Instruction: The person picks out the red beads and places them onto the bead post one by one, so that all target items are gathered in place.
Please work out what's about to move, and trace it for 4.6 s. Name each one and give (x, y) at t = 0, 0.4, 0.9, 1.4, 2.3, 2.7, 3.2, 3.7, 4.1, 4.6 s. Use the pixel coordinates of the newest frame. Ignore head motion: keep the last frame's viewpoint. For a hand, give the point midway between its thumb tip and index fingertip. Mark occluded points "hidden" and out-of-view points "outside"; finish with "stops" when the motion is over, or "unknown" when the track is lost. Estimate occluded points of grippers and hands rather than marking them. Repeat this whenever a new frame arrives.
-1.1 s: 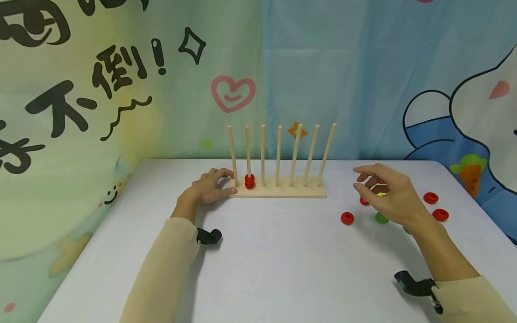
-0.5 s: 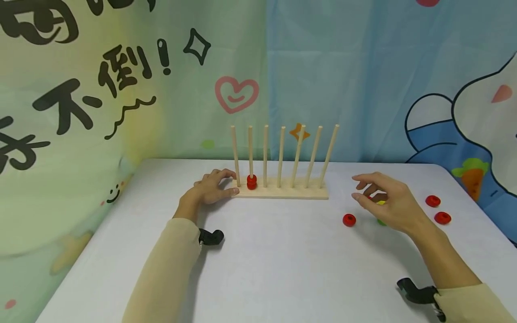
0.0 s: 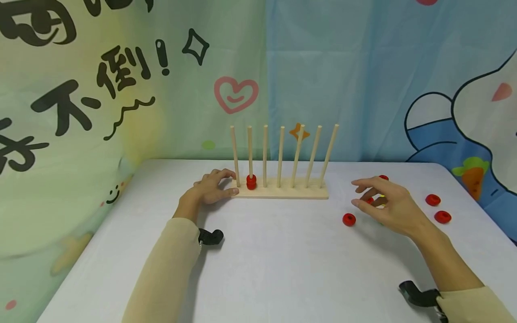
red bead: (349, 219) (349, 219) (349, 219) (349, 220) (352, 214) (351, 209) (341, 201) (334, 191) (326, 186) (316, 182)
right hand: (356, 195) (353, 201) (349, 209) (348, 215) (351, 215) (348, 211) (340, 203) (333, 193) (324, 189) (314, 185)

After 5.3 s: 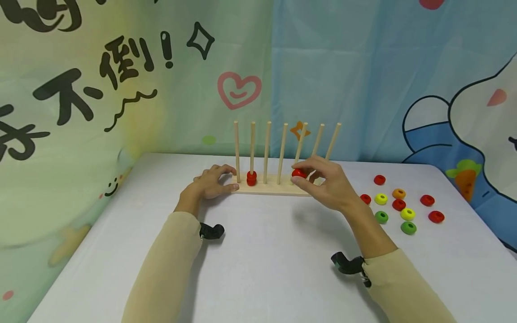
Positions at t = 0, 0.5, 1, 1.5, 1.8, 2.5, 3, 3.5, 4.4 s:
red bead: (299, 174) (286, 172) (282, 162) (267, 159) (263, 151) (259, 138) (257, 124) (255, 121) (252, 170)
right hand: (299, 177) (286, 175) (281, 164) (268, 162) (265, 150) (259, 138) (257, 125) (254, 122) (256, 133)

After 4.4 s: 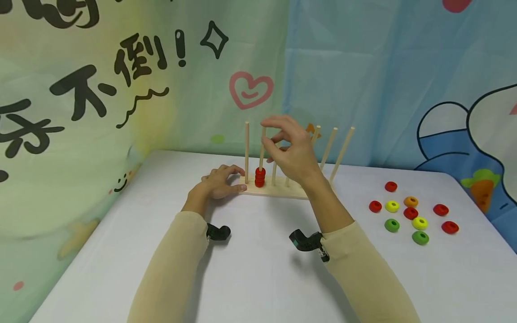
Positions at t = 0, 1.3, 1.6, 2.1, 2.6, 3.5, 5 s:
right hand: (268, 135) (317, 175) (331, 177) (349, 179) (363, 184) (374, 190) (370, 208)

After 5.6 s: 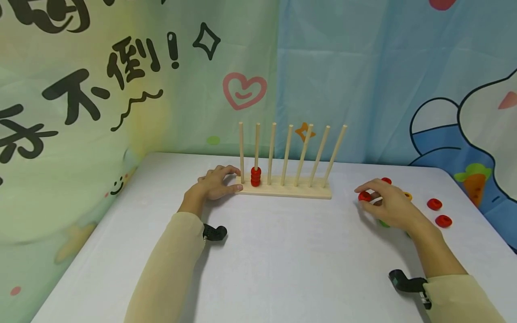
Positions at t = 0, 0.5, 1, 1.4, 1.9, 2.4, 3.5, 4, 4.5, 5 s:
red bead: (365, 196) (360, 193) (349, 190) (342, 189) (332, 186) (322, 181) (298, 169) (289, 163) (277, 154) (271, 139)
right hand: (362, 197) (356, 195) (349, 193) (342, 192) (331, 188) (320, 183) (297, 171) (290, 165) (278, 155) (272, 141)

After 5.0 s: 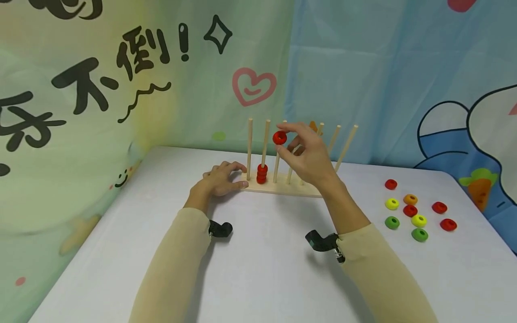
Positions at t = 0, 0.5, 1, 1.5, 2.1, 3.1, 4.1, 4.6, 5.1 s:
red bead: (279, 137) (274, 127) (272, 122) (269, 119) (263, 163) stops
right hand: (283, 139) (280, 128) (276, 125) (274, 123) (277, 121) (293, 129) (326, 147) (348, 154) (362, 160)

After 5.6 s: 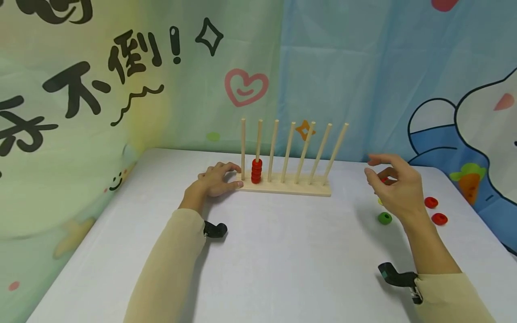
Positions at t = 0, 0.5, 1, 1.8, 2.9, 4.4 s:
right hand: (371, 165) (383, 171) (399, 179) (418, 190) (436, 204) (434, 219)

